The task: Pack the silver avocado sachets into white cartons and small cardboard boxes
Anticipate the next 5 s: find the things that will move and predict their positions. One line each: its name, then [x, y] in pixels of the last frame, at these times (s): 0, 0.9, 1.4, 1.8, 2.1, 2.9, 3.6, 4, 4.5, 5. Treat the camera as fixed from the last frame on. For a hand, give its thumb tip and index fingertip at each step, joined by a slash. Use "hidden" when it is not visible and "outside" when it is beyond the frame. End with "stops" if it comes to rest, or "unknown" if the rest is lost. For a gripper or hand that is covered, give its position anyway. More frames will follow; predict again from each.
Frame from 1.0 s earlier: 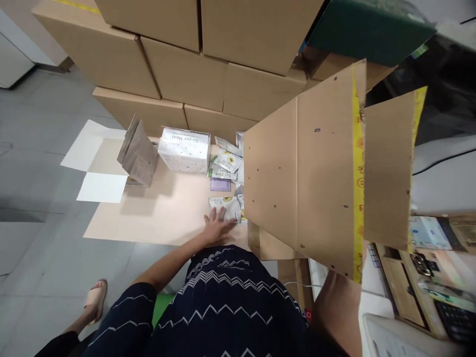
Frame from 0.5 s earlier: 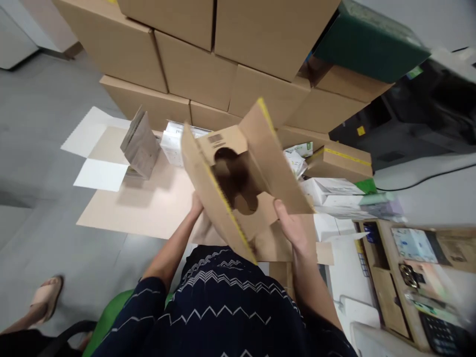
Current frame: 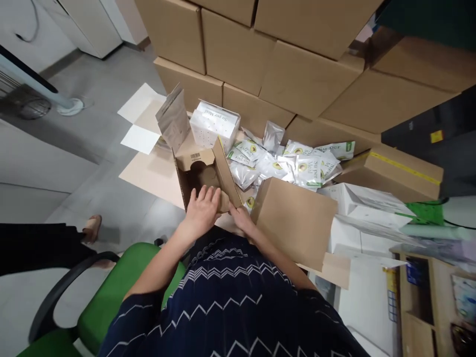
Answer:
small open cardboard box with yellow tape: [206, 183] [204, 172] [203, 175] [204, 187] [209, 193] [218, 190] [226, 207] [229, 193] [231, 190] [228, 191]
tall plain cardboard box: [294, 222] [295, 222] [288, 223] [326, 91] [213, 87] [218, 85] stops
silver avocado sachet: [242, 174] [242, 174] [242, 174] [242, 174] [242, 174] [257, 176] [253, 173] [220, 195] [226, 220] hidden
left hand: [218, 211]/[220, 192] [215, 206]/[213, 196] [209, 213]/[208, 209] [207, 225]/[209, 223] [209, 230]/[213, 228] [219, 228]/[223, 226] [229, 229]/[234, 222] [223, 229]/[219, 213] [222, 226]/[220, 212] [222, 224]/[220, 222]

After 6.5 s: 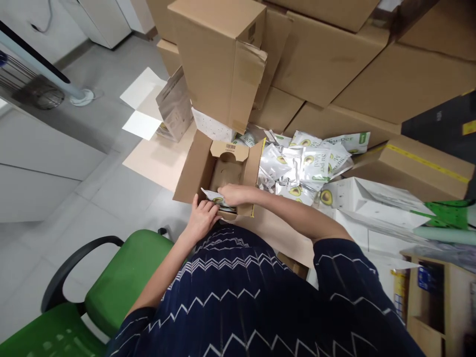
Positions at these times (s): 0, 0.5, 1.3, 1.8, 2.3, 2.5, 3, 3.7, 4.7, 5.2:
silver avocado sachet: hidden hidden [269, 183] [221, 178] [222, 198] [224, 200] [224, 202] [224, 200] [224, 200] hidden
silver avocado sachet: hidden hidden hidden hidden [285, 208] [285, 208] [285, 208] [298, 198] [282, 148] [217, 186]
left hand: [220, 215]/[220, 208] [220, 213]/[220, 202] [221, 212]/[218, 210] [222, 214]/[221, 210] [216, 203]/[218, 198] [212, 202]/[216, 187] [212, 199]/[215, 183] [217, 197]/[217, 195] stops
right hand: [225, 201]/[222, 200] [222, 197]/[217, 200] [278, 183]/[278, 183] [228, 178]/[227, 175] unknown

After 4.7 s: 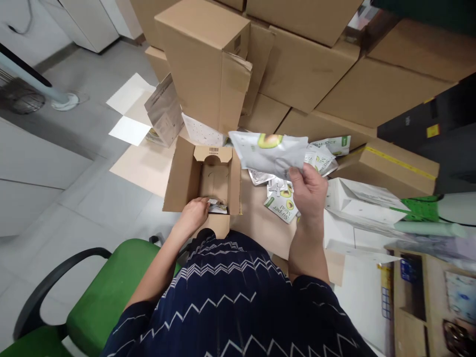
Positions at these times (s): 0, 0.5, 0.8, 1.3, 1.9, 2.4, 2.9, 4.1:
silver avocado sachet: [269, 153] [209, 192] [215, 201] [214, 196] [214, 196] hidden hidden hidden
silver avocado sachet: [262, 167] [262, 167] [262, 167] [262, 168] [273, 159] [205, 187] [219, 201] [216, 193]
silver avocado sachet: hidden hidden hidden hidden hidden [292, 194] [292, 194] [300, 161]
left hand: [208, 203]/[209, 200] [208, 204]/[209, 202] [208, 203]/[208, 193] [211, 202]/[212, 201] [211, 202]/[209, 204] [210, 202]/[207, 204] [211, 198]/[214, 190] [215, 201]/[220, 198]
right hand: [292, 170]/[286, 168] [217, 191]/[213, 193] [221, 202]/[218, 203] [266, 178]/[267, 183] [280, 164]/[277, 172] [210, 189]/[207, 189] [213, 190]/[212, 190] [315, 161]/[309, 160]

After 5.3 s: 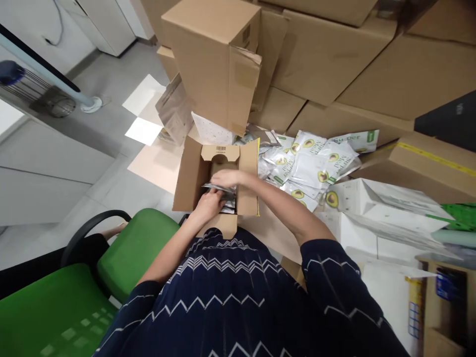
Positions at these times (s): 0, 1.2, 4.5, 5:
silver avocado sachet: hidden hidden [217, 159] [209, 168]
left hand: [223, 201]/[224, 194] [220, 198]/[219, 193] [175, 190]/[169, 185] unknown
right hand: [213, 178]/[213, 184] [299, 209]/[301, 205] [243, 163]/[230, 159] [228, 171]/[223, 173]

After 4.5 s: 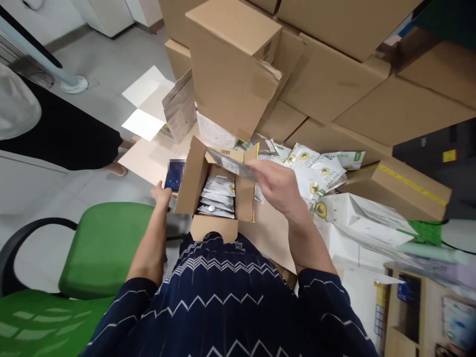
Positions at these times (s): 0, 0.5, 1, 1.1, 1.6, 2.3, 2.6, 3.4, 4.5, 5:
silver avocado sachet: [231, 164] [217, 171] [216, 170] [216, 171] [218, 170] [215, 185] [218, 184] [220, 187] [223, 183] [223, 183]
right hand: [258, 171]/[244, 165] [237, 176]/[230, 177] [237, 175]/[231, 178] [236, 175]/[230, 178] [238, 176]/[230, 178] [214, 180]/[212, 183] [224, 200]/[221, 190] [222, 187]/[221, 185] [304, 175]/[324, 167] [289, 182]/[301, 165]

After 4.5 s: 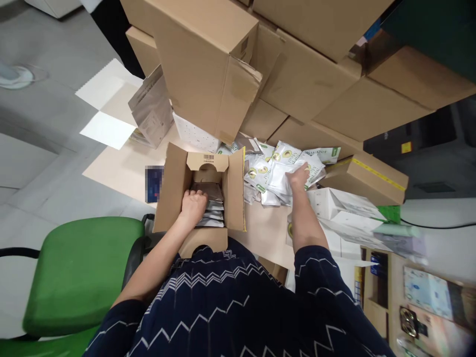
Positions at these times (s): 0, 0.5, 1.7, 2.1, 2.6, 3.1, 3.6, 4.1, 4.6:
silver avocado sachet: [280, 178] [276, 180] [200, 183] [198, 185] [199, 184] [203, 185] [212, 187] [209, 187] [207, 185]
left hand: [201, 198]/[204, 200] [201, 199]/[204, 200] [203, 197]/[203, 197] [202, 197]/[204, 197] [200, 192]/[203, 191] [201, 190]/[203, 187] stops
right hand: [288, 173]/[306, 164] [274, 181]/[284, 163] [217, 183]/[211, 180] [209, 187]/[207, 184] [212, 187]/[211, 186] [214, 189]/[213, 191] [291, 183]/[285, 181] [262, 195]/[261, 196] [258, 192]/[260, 173]

